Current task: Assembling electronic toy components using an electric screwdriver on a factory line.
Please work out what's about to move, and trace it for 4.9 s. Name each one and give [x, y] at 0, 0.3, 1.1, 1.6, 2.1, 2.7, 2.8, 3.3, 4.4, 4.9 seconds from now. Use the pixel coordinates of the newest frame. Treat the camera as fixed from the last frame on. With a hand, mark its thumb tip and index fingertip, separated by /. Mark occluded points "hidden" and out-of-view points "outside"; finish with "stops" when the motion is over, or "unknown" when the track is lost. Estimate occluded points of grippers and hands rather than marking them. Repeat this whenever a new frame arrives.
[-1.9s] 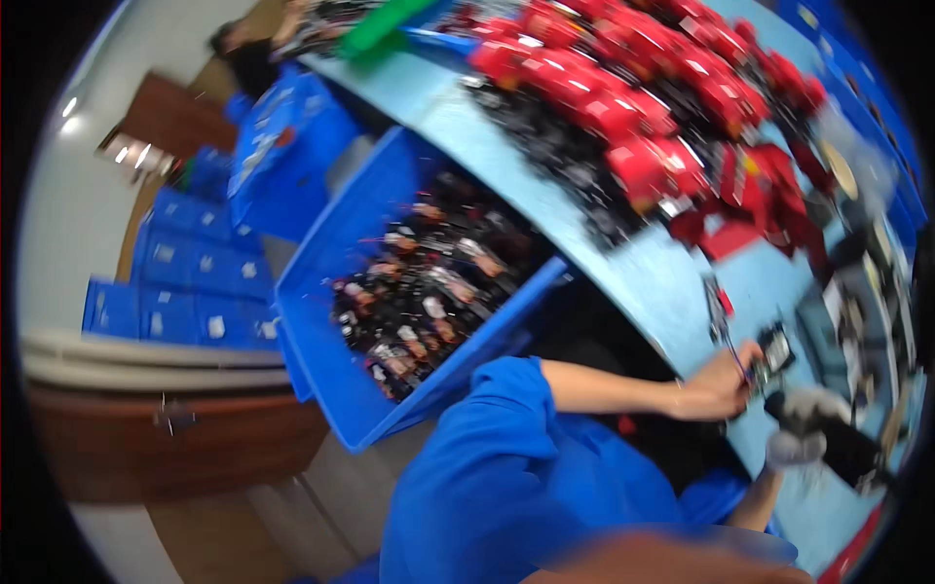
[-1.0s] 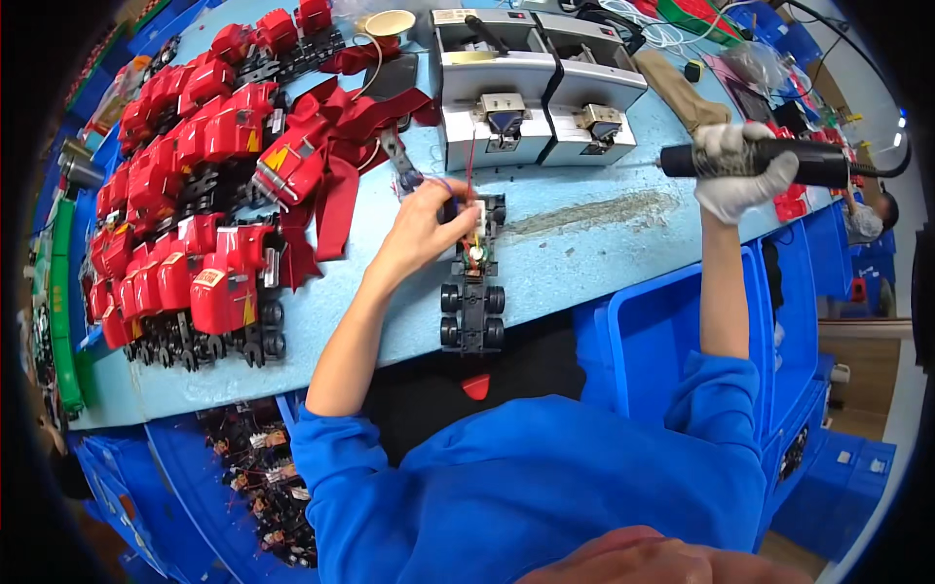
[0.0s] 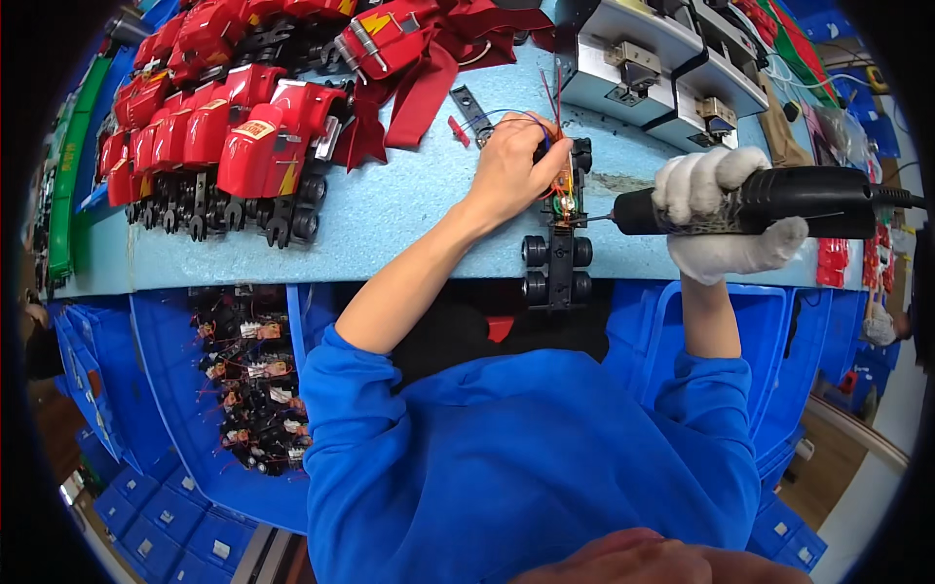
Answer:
black electric screwdriver: [748, 203] [723, 191] [714, 237] [742, 33] [771, 52] [776, 122] [802, 188] [762, 217] [748, 199] [740, 193]
left hand: [565, 148]/[552, 145] [563, 149]/[551, 147] [553, 178]/[544, 153] [558, 232]/[548, 181] [573, 242]/[552, 188] [559, 247]/[539, 201] [575, 242]/[554, 191] [587, 251]/[564, 200] [599, 250]/[574, 195] [598, 253]/[574, 197]
right hand: [812, 247]/[732, 183] [764, 232]/[686, 163] [704, 303]/[646, 204] [776, 23]/[730, 14] [806, 61]/[759, 38] [736, 93]/[725, 91] [830, 205]/[782, 149] [828, 266]/[763, 194] [814, 261]/[738, 169] [811, 273]/[724, 167]

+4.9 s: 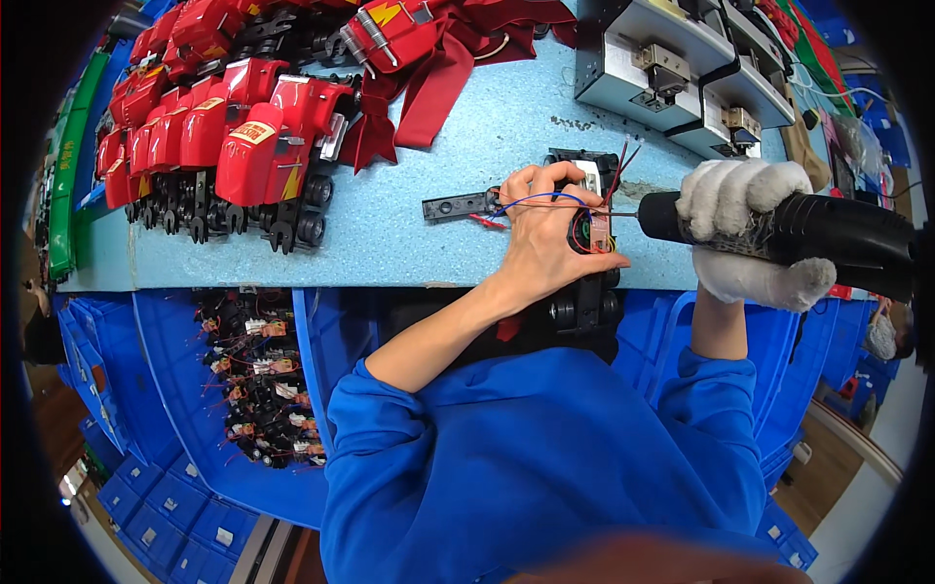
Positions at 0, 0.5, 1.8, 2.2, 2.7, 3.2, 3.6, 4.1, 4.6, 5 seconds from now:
black toy truck chassis with wired circuit board: [589, 242] [589, 242] [581, 244] [579, 242] [577, 244] [573, 241] [552, 250] [246, 411] hidden hidden
black electric screwdriver: [774, 231] [780, 239] [793, 55] [834, 242] [816, 261] [757, 373] [754, 339] [722, 209] [714, 220] [714, 220]
left hand: [616, 263]/[596, 205] [604, 259]/[595, 206] [584, 256]/[583, 204] [584, 255]/[583, 200] [582, 258]/[583, 202] [592, 254]/[581, 190] [572, 255]/[535, 185] [266, 403]/[229, 413] [310, 407]/[297, 415] [377, 293]/[375, 265]
right hand: [833, 321]/[761, 200] [827, 323]/[758, 197] [822, 51]/[781, 35] [871, 278]/[811, 217] [846, 284]/[773, 218] [797, 321]/[722, 222] [828, 285]/[783, 234] [741, 176]/[731, 169] [722, 221]/[726, 206] [723, 255]/[744, 249]

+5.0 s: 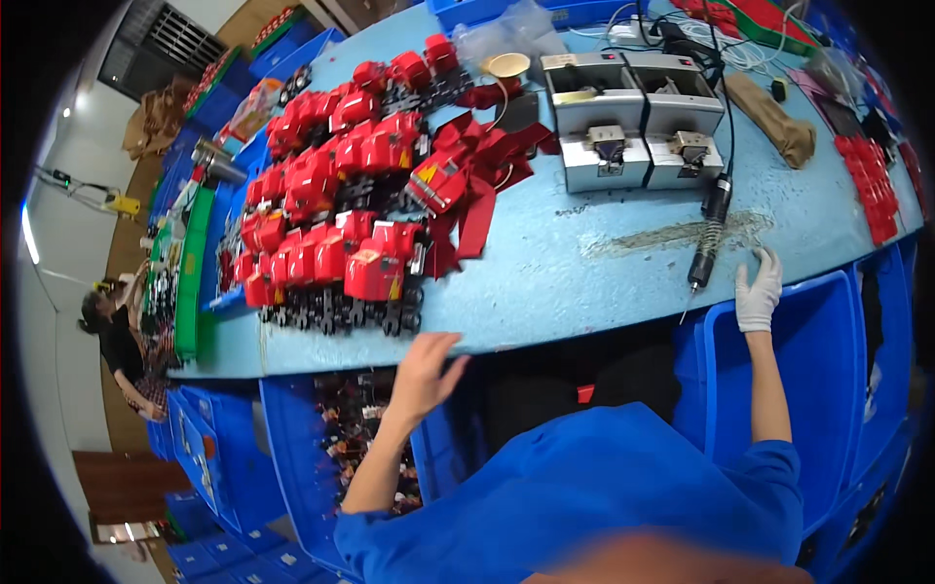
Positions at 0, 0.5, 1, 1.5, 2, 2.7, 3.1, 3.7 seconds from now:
left hand: [460, 360]/[455, 339] [538, 160]/[527, 140] [540, 126]/[491, 123] [539, 126]/[490, 118] [538, 133]/[487, 121] [528, 143]/[480, 126] [505, 141]/[478, 125] [535, 173]/[480, 145]
right hand: [746, 264]/[762, 249] [763, 239]/[784, 227] [766, 242]/[786, 230] [769, 241]/[786, 230] [768, 256]/[784, 239] unknown

